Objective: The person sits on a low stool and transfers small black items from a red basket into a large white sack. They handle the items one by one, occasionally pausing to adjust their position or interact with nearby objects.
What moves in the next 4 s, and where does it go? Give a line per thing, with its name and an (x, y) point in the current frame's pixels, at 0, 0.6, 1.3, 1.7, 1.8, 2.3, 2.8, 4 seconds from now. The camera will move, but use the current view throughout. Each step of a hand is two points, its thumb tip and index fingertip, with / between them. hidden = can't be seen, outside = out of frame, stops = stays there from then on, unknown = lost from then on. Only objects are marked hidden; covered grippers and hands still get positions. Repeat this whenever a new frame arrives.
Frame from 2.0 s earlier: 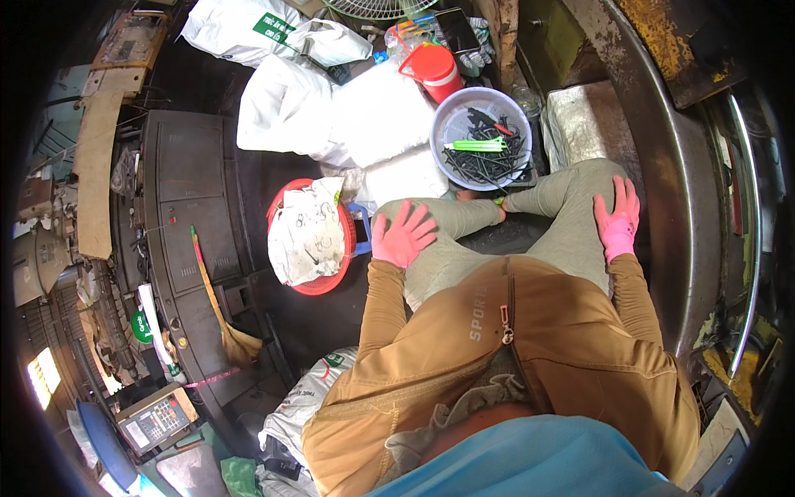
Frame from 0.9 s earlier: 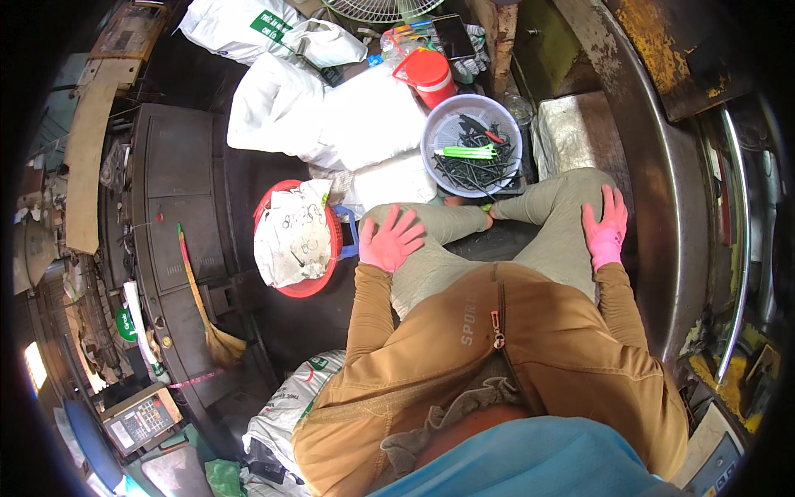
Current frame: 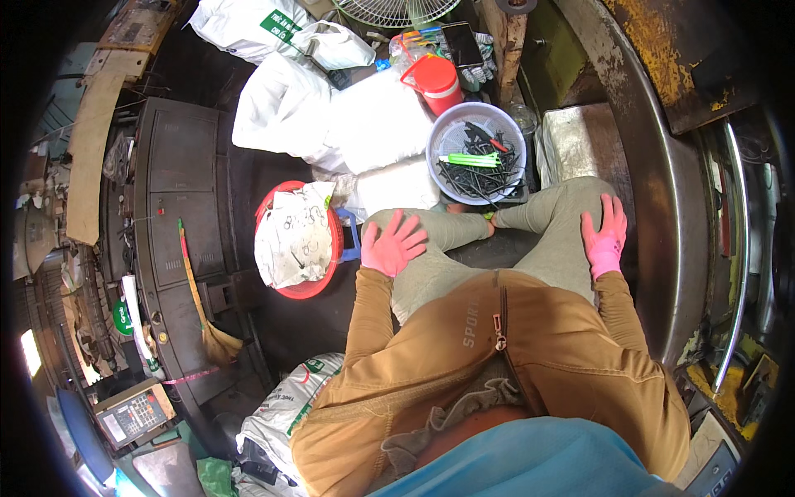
right hand: (587, 216)/(605, 194) (587, 217)/(605, 194) (587, 217)/(606, 195) (588, 217)/(605, 196) (588, 217)/(606, 196) (590, 214)/(609, 193) (593, 206)/(612, 186) (615, 226)/(636, 211)

